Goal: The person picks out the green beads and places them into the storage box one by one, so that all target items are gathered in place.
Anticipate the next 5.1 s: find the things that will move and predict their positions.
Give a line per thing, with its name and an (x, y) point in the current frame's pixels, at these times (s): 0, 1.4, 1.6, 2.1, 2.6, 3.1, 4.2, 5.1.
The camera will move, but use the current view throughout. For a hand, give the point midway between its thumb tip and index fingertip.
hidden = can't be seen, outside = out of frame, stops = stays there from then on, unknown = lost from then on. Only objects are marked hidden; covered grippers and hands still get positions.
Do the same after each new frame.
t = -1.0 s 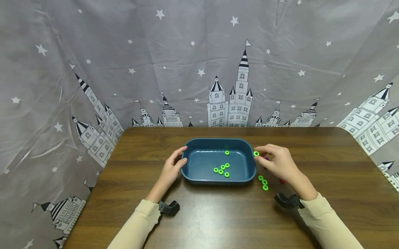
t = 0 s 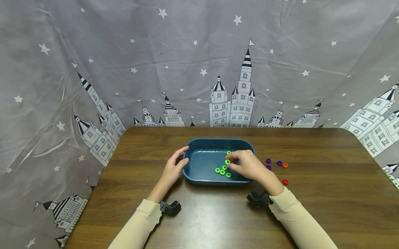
green ring bead: (228, 162) (229, 170) stops
right hand: (219, 163) (219, 170) (219, 170) (219, 169) (218, 162) (227, 162) (261, 172) (258, 181)

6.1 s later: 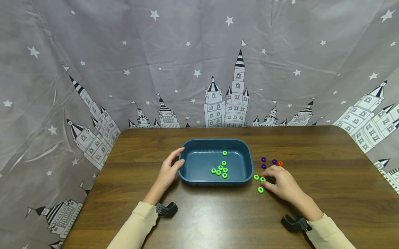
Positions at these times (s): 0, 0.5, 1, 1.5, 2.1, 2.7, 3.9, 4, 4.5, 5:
green ring bead: (262, 179) (263, 178) (263, 177) (264, 174) (258, 157) (231, 156) (206, 164) (206, 165) (203, 172) (200, 180)
right hand: (253, 179) (253, 178) (253, 176) (254, 174) (249, 157) (222, 157) (198, 164) (197, 165) stops

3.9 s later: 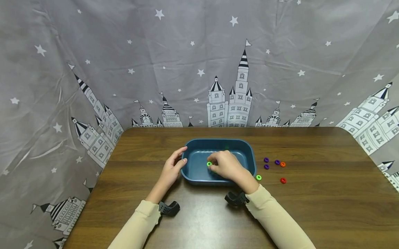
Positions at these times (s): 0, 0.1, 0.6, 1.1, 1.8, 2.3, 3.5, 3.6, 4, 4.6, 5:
green ring bead: (209, 164) (209, 165) (205, 172) (202, 179) stops
right hand: (200, 164) (200, 164) (201, 167) (201, 167) (200, 168) (205, 164) (250, 165) (251, 166) (249, 171) (250, 177) (249, 177)

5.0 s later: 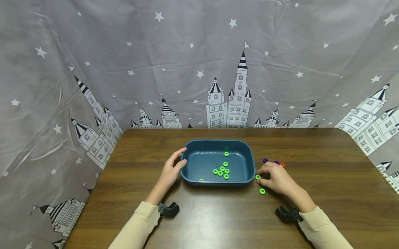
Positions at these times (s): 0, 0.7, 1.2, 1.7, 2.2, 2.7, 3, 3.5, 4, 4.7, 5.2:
green ring bead: (257, 177) (257, 176) (258, 172) (258, 169) (258, 159) (245, 148) (235, 153) (227, 158) (226, 160) (228, 165) (229, 166)
right hand: (248, 177) (249, 176) (249, 173) (249, 169) (249, 158) (236, 149) (226, 154) (218, 158) (217, 161) (220, 165) (221, 165)

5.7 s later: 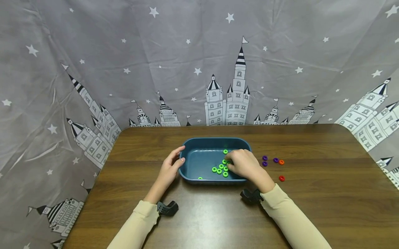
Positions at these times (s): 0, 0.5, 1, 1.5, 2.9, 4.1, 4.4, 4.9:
right hand: (219, 162) (217, 157) (232, 151) (250, 166) (250, 187) stops

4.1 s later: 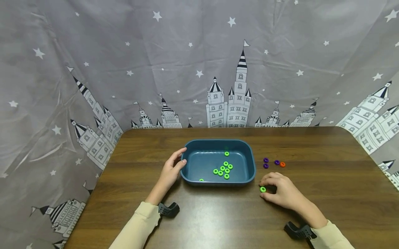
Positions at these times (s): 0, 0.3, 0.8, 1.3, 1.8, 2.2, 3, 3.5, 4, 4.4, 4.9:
green ring bead: (263, 190) (262, 189) (262, 186) (262, 183) (264, 168) (256, 160) (230, 160) (224, 161) (229, 160) stops
right hand: (252, 189) (252, 189) (252, 187) (253, 183) (256, 168) (248, 161) (221, 161) (216, 161) (220, 160) stops

